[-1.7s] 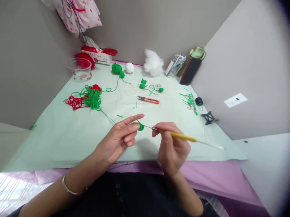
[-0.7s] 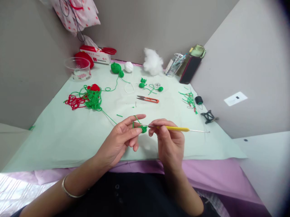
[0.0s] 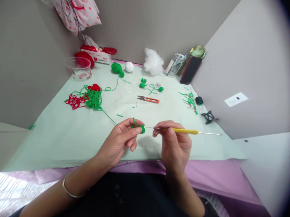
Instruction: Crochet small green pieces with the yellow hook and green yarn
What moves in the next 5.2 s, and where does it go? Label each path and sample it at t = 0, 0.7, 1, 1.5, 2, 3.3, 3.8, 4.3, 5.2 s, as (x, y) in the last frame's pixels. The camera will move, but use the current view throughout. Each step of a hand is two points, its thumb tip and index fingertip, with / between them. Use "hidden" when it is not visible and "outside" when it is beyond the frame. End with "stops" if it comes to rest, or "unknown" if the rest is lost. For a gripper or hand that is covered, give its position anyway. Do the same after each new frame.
yellow crochet hook: (184, 131) (181, 130) (176, 126) (175, 132) (176, 127) (185, 129) (178, 125) (182, 128) (163, 160)
small green crochet piece: (142, 130) (144, 133) (146, 135) (148, 137) (147, 133) (143, 127) (144, 131) stops
left hand: (146, 127)/(144, 126) (149, 130)/(145, 131) (150, 133)/(147, 129) (151, 138)/(143, 111) (148, 135)/(139, 109) (147, 126)/(148, 116) (147, 130)/(147, 117) (147, 130)/(146, 117) (149, 132)/(145, 116)
right hand: (168, 127)/(161, 126) (164, 127)/(157, 129) (165, 125)/(159, 128) (161, 130)/(154, 132) (166, 126)/(158, 127) (164, 127)/(157, 125) (166, 125)/(156, 127) (166, 128)/(158, 127) (147, 140)/(141, 134)

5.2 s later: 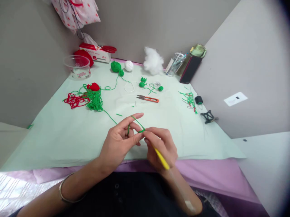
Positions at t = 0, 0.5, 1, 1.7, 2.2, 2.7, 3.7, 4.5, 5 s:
yellow crochet hook: (162, 160) (175, 139) (174, 131) (183, 131) (159, 163) (177, 133) (182, 129) (178, 133) (179, 126)
tangled green yarn: (94, 101) (94, 101) (94, 101) (94, 101) (97, 105) (100, 106) (101, 109) (106, 114) (107, 114)
left hand: (148, 132)/(145, 115) (150, 131)/(148, 115) (149, 129)/(149, 117) (146, 130)/(147, 116) (149, 129)/(149, 116) (151, 130)/(150, 118) (147, 131)/(147, 119) (148, 128)/(148, 116) (146, 126)/(147, 117)
right hand: (146, 139)/(141, 133) (152, 132)/(146, 128) (159, 125)/(153, 124) (165, 130)/(156, 129) (149, 139)/(142, 133) (155, 130)/(149, 128) (165, 129)/(155, 129) (162, 128)/(154, 128) (161, 125)/(154, 125)

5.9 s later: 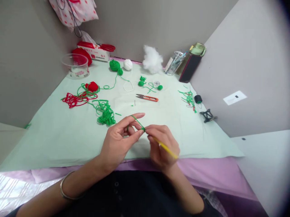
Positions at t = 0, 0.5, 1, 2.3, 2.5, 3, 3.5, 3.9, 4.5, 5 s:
yellow crochet hook: (167, 149) (173, 132) (175, 127) (171, 143) (172, 143) (169, 150) (177, 140) (176, 133) (174, 134) (171, 132)
small green crochet piece: (144, 130) (145, 129) (143, 129) (139, 125) (140, 126) (141, 128) (140, 126) (145, 129) (144, 128) (145, 127)
tangled green yarn: (105, 113) (108, 116) (107, 116) (107, 116) (107, 116) (107, 116) (110, 116) stops
left hand: (146, 129)/(145, 115) (148, 127)/(148, 115) (145, 126)/(146, 116) (142, 125)/(139, 111) (142, 125)/(141, 115) (143, 129)/(142, 115) (143, 124)/(146, 116) (149, 128)/(150, 117) (150, 128)/(149, 116) (148, 123)/(144, 108)
right hand: (149, 136)/(142, 131) (156, 126)/(149, 125) (160, 124)/(152, 124) (151, 134)/(144, 130) (152, 133)/(144, 131) (152, 136)/(143, 134) (157, 131)/(152, 127) (155, 128)/(150, 125) stops

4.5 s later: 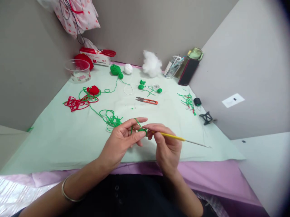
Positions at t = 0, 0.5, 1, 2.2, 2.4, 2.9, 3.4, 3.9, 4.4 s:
yellow crochet hook: (173, 137) (169, 135) (174, 132) (181, 133) (181, 129) (157, 159) (162, 154) (175, 131) (180, 138)
tangled green yarn: (111, 121) (111, 121) (114, 121) (114, 120) (114, 120) (117, 124) stops
left hand: (149, 131)/(148, 119) (147, 126)/(144, 111) (149, 130)/(148, 117) (146, 132)/(146, 121) (145, 132)/(146, 121) (148, 130)/(148, 119) (149, 128)/(148, 116) (148, 128)/(150, 119) (147, 131)/(146, 118)
right hand: (154, 131)/(148, 128) (154, 130)/(148, 126) (157, 126)/(152, 125) (166, 131)/(156, 130) (168, 129)/(158, 130) (151, 138)/(144, 133) (151, 134)/(145, 129) (158, 127)/(152, 125) (159, 133)/(150, 130)

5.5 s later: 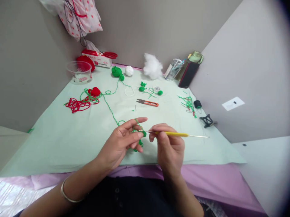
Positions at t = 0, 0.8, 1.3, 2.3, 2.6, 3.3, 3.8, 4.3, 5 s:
yellow crochet hook: (176, 134) (169, 155) (179, 134) (181, 130) (226, 128) (229, 125) (184, 110) (153, 91) (146, 99)
small green crochet piece: (143, 134) (140, 133) (142, 133) (189, 136) (253, 136) (264, 128) (182, 132) (151, 109) (146, 116)
tangled green yarn: (137, 144) (136, 139) (138, 143) (129, 134) (120, 124) (118, 115) (112, 122) (125, 103) (128, 104)
left hand: (146, 131)/(147, 119) (143, 132)/(143, 120) (143, 129)/(145, 119) (131, 140)/(131, 137) (115, 119)/(119, 121) (102, 111)/(99, 117) (114, 126)/(118, 120) (129, 100)/(132, 93) (132, 104)/(132, 95)
right hand: (159, 131)/(153, 130) (152, 142)/(143, 138) (161, 131)/(152, 131) (197, 123)/(194, 124) (240, 131)/(238, 131) (249, 130)/(273, 128) (181, 113)/(177, 120) (143, 94)/(141, 99) (133, 104)/(139, 107)

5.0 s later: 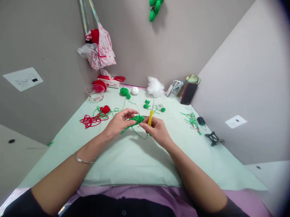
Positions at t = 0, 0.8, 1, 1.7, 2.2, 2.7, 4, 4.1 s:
yellow crochet hook: (150, 118) (149, 120) (149, 120) (144, 128) (158, 119) (160, 115) (177, 151) (182, 153)
small green crochet piece: (151, 134) (150, 135) (150, 136) (153, 142) (165, 136) (166, 133) (160, 166) (164, 162)
tangled green yarn: (135, 122) (133, 127) (130, 126) (127, 129) (143, 137) (137, 127) (106, 115) (106, 115)
left hand: (138, 122)/(138, 114) (135, 121)/(133, 116) (128, 113)/(128, 111) (114, 101)/(115, 95) (119, 107)/(116, 104) (134, 119)/(131, 119) (131, 113)/(145, 133) (135, 120)/(141, 148)
right hand: (140, 122)/(144, 125) (140, 124)/(141, 125) (140, 125)/(141, 126) (138, 138)/(140, 138) (151, 128)/(150, 129) (153, 123)/(149, 123) (162, 152)/(159, 152) (165, 152)/(162, 151)

